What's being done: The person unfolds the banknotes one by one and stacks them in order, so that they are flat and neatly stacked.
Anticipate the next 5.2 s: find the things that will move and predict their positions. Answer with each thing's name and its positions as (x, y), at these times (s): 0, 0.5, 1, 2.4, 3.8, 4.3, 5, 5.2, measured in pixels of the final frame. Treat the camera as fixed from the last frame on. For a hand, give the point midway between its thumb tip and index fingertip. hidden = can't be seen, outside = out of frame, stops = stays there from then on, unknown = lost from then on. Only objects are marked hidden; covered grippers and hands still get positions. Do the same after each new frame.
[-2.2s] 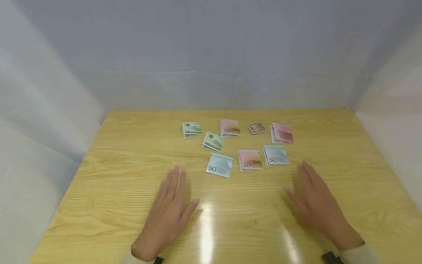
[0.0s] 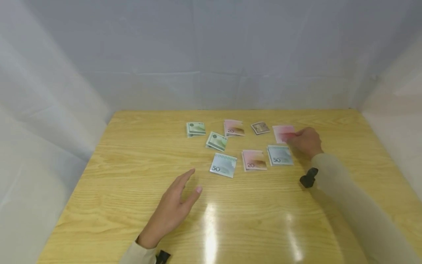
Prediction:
pink 100 banknote: (285, 134) (285, 133) (290, 133) (259, 153) (232, 178) (234, 179) stops
left hand: (193, 176) (194, 177) (195, 177) (208, 175) (217, 177) (222, 178) (227, 177) (228, 177)
right hand: (282, 139) (285, 138) (292, 135) (265, 156) (238, 179) (232, 181) (227, 182) (226, 182)

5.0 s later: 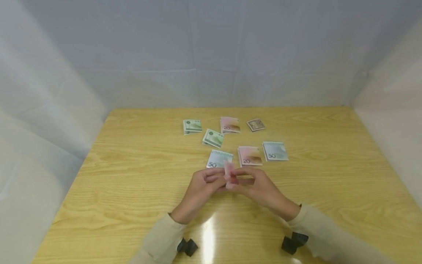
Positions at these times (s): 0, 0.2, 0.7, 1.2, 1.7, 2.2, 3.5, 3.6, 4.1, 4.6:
pink 100 banknote: (230, 175) (229, 176) (229, 177) (231, 178) (234, 180) (236, 182) (237, 189) stops
left hand: (223, 173) (224, 173) (225, 175) (225, 177) (221, 179) (214, 182) (206, 189) (207, 190) (206, 193) (205, 194)
right hand: (223, 178) (222, 178) (222, 180) (225, 181) (234, 182) (244, 181) (251, 188) stops

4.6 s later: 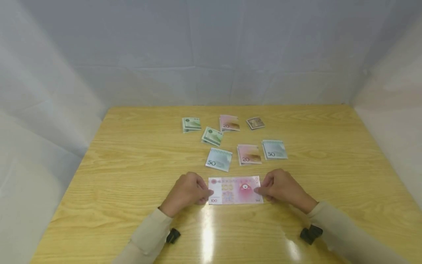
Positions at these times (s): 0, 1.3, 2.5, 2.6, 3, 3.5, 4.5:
left hand: (204, 192) (202, 177) (205, 180) stops
right hand: (252, 189) (277, 153) (272, 143) (272, 143) (271, 143) (272, 143) (279, 139)

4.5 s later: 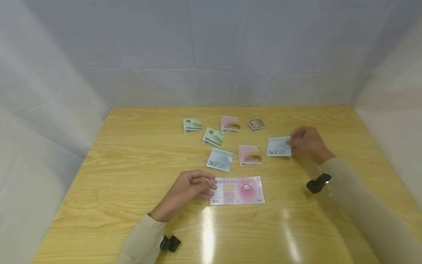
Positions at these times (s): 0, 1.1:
blue-green 50 banknote: (280, 147) (254, 158)
right hand: (280, 139) (257, 150)

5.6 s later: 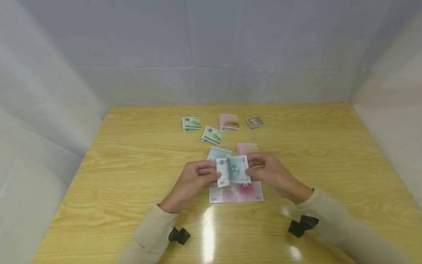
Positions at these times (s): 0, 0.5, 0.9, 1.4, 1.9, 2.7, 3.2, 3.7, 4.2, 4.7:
blue-green 50 banknote: (233, 171) (236, 174) (236, 178) (236, 183) (236, 186) stops
left hand: (215, 171) (209, 175) (207, 177) (206, 182) (207, 187) (206, 191) (206, 192) (201, 182) (197, 167) (201, 165)
right hand: (237, 166) (247, 168) (249, 172) (250, 179) (250, 183) (251, 185) (252, 184) (250, 180) (236, 173) (227, 167)

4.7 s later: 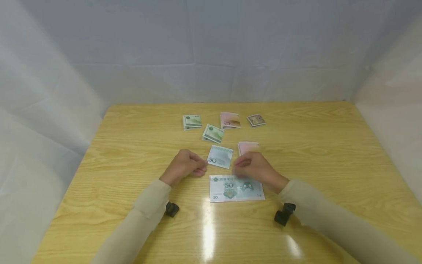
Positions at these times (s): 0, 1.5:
right hand: (228, 166) (225, 156)

